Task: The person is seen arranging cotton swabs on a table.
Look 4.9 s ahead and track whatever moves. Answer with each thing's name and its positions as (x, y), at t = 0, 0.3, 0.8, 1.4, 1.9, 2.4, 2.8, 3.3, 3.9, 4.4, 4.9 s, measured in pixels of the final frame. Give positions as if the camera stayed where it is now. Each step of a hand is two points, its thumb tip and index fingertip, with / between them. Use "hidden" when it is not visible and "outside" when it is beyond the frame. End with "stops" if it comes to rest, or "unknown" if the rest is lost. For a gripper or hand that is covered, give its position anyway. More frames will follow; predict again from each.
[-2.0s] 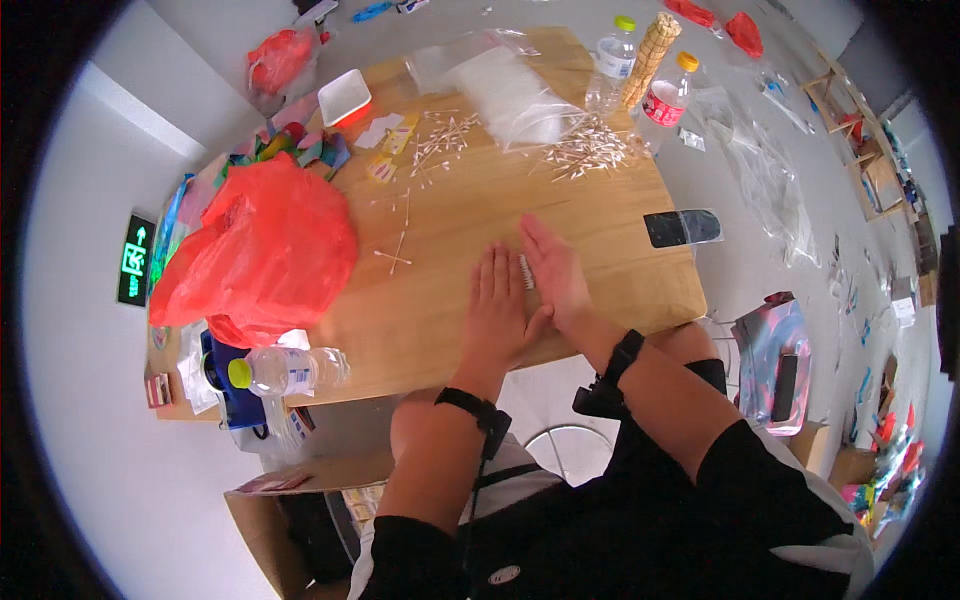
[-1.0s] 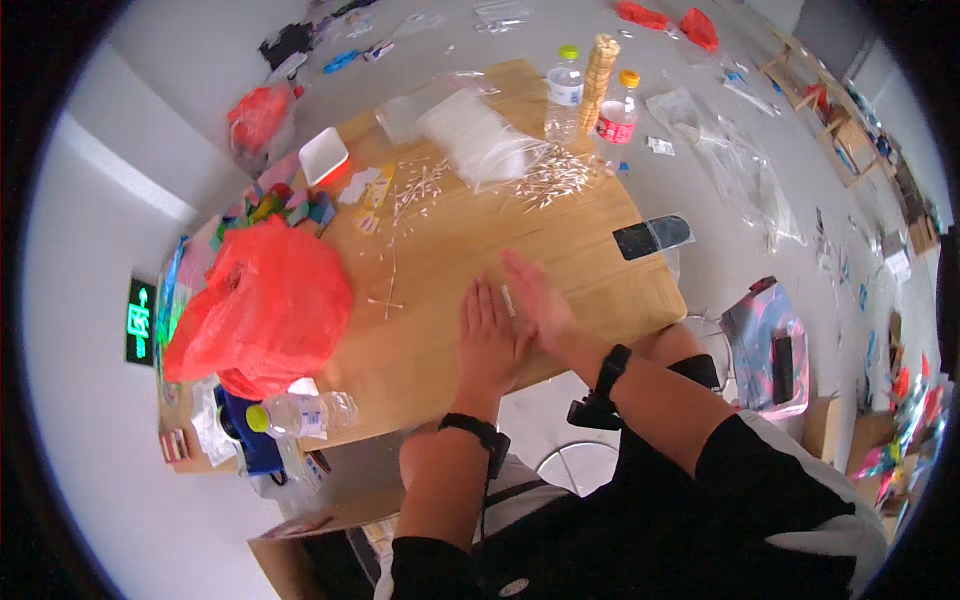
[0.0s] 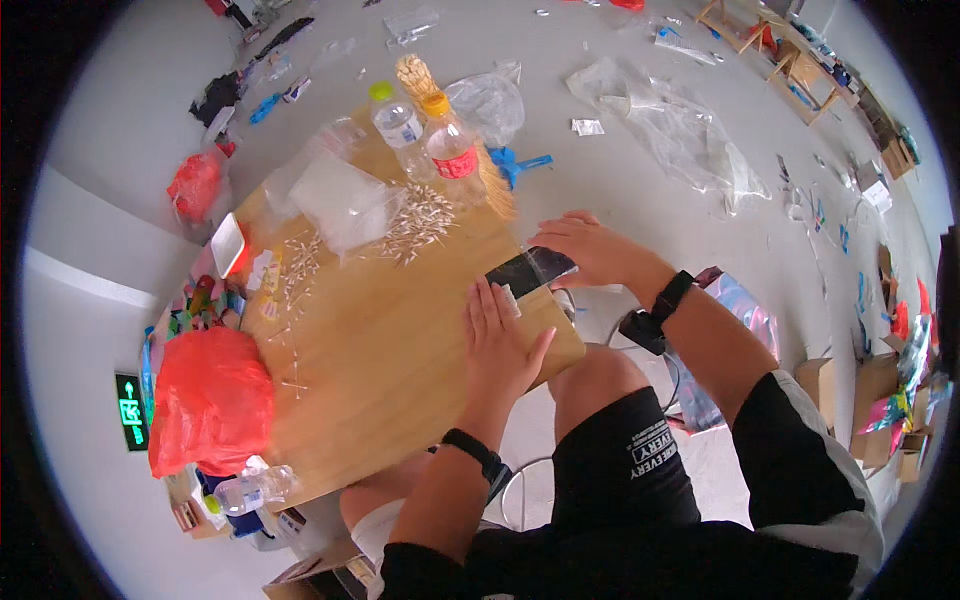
bunch of cotton swabs: (488, 303) (519, 282) (522, 273) (520, 273) (519, 273) (525, 270) (530, 268) (539, 265) stops
right hand: (560, 286)/(533, 240) (557, 288)/(531, 250) (552, 289)/(532, 252) (551, 291)/(533, 252) (550, 290)/(530, 254) (550, 291)/(529, 253) (547, 290)/(527, 253) (540, 280)/(534, 246) (442, 559)/(440, 569) (423, 476)/(418, 493) (466, 444)/(454, 453)

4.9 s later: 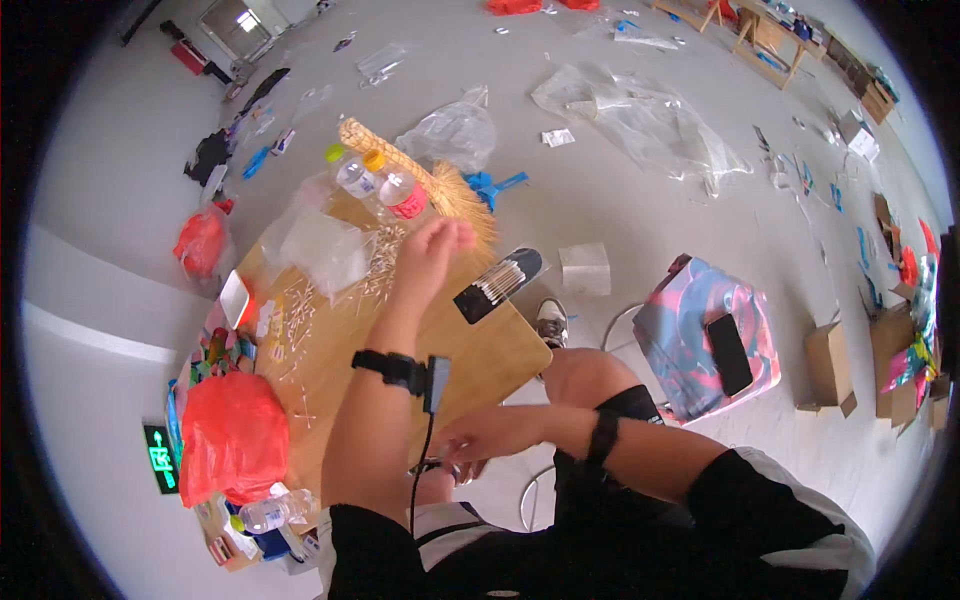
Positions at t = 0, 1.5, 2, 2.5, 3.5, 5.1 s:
left hand: (450, 224)/(463, 226) (494, 311)/(480, 284) (493, 312)/(483, 286) (496, 311)/(480, 283) (487, 309)/(474, 279) (528, 324)/(501, 294)
right hand: (448, 449)/(441, 459) (504, 267)/(506, 277) (506, 265)/(501, 269) (505, 262)/(499, 265) (513, 253)/(504, 244) (530, 269)/(517, 265)

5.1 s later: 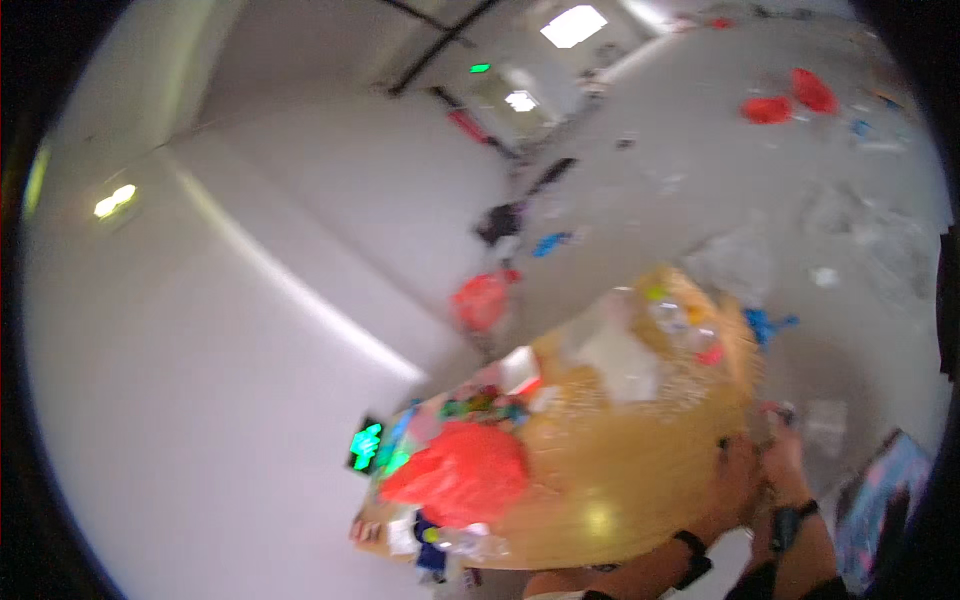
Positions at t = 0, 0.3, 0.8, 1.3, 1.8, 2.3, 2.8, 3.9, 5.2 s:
right hand: (781, 423)/(772, 416) (781, 412)/(772, 403) (780, 412)/(773, 403) (768, 424)/(764, 418) (783, 416)/(774, 416) (777, 413)/(770, 410) (775, 412)/(768, 412) (760, 448)/(753, 456) (752, 474)/(746, 482)

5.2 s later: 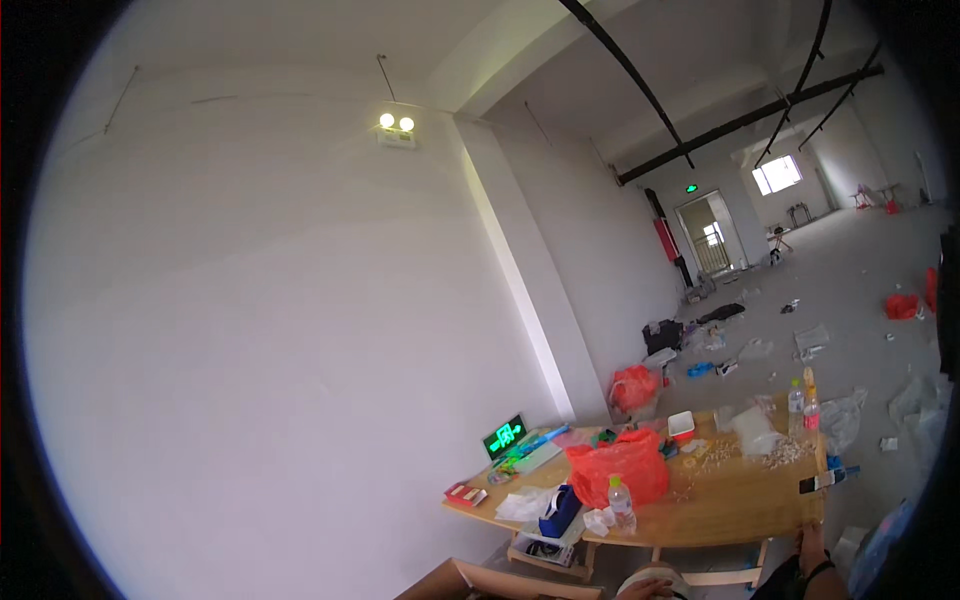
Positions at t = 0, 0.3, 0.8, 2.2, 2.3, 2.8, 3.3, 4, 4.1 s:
left hand: (662, 578)/(672, 579) (661, 582)/(674, 580) (679, 577)/(685, 580) outside outside outside outside outside outside
right hand: (807, 522)/(801, 527) (806, 523)/(802, 528) (820, 517)/(815, 527) (802, 534)/(809, 538) (803, 535)/(809, 538) (802, 533)/(810, 535) (803, 533)/(810, 536) (791, 542)/(795, 543) (789, 544)/(794, 545)

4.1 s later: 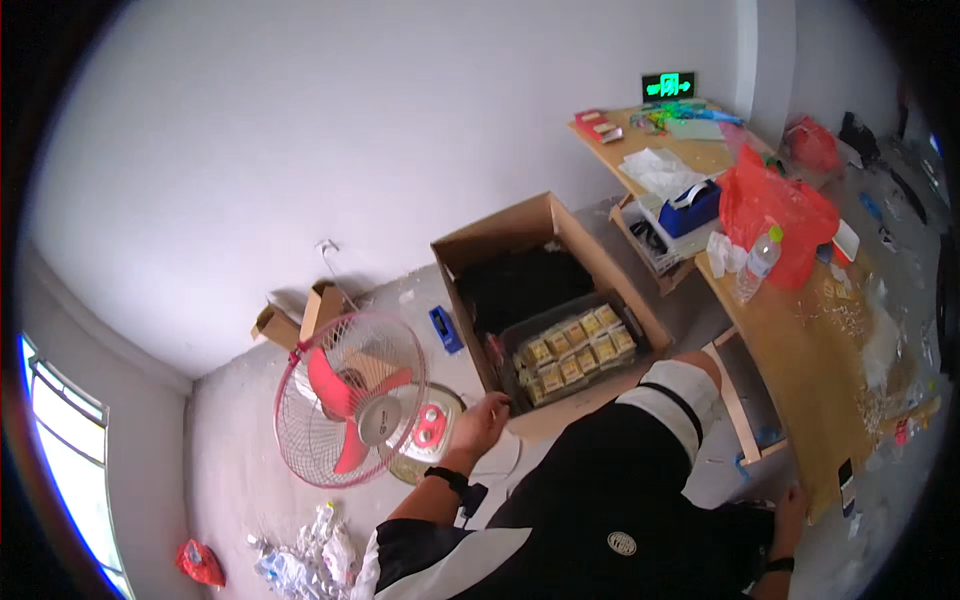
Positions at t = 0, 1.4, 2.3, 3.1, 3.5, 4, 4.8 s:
left hand: (505, 411)/(504, 402) (607, 437)/(604, 431) (601, 449)/(587, 431) (619, 451)/(601, 443) (596, 447)/(581, 434) stops

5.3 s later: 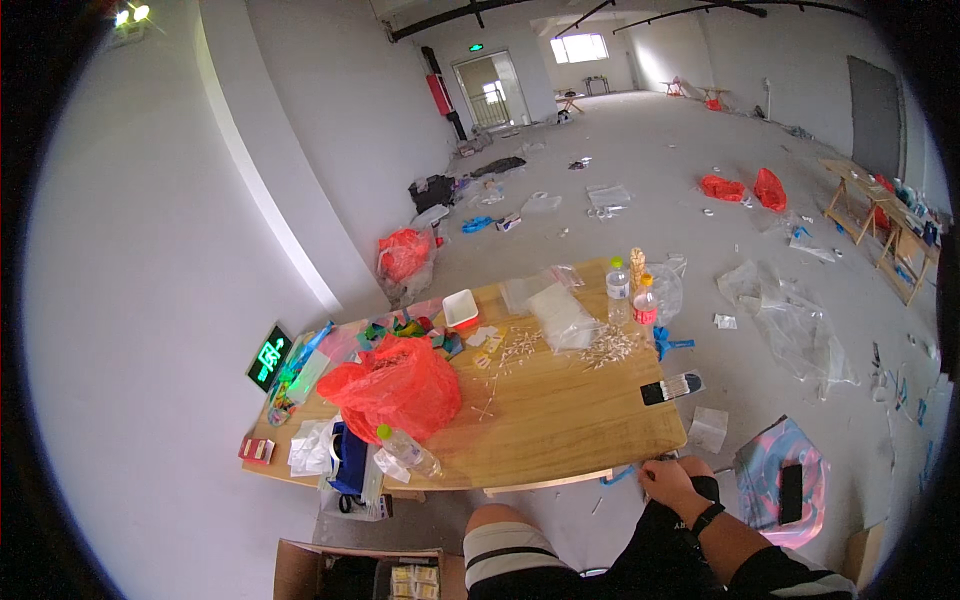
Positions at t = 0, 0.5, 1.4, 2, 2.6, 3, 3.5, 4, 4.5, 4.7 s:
left hand: outside outside outside (572, 542)/(562, 540) (610, 521)/(604, 518) (602, 517)/(599, 515) (598, 516)/(598, 513) (537, 538)/(539, 533) (501, 565)/(504, 557) (500, 570)/(503, 561)
right hand: (640, 474)/(646, 477) (640, 476)/(648, 478) (632, 478)/(638, 480) (685, 473)/(685, 478) (697, 488)/(691, 490) (698, 488)/(693, 489) (699, 490)/(693, 493) (702, 499)/(695, 503) (679, 496)/(675, 505) (675, 492)/(671, 500)

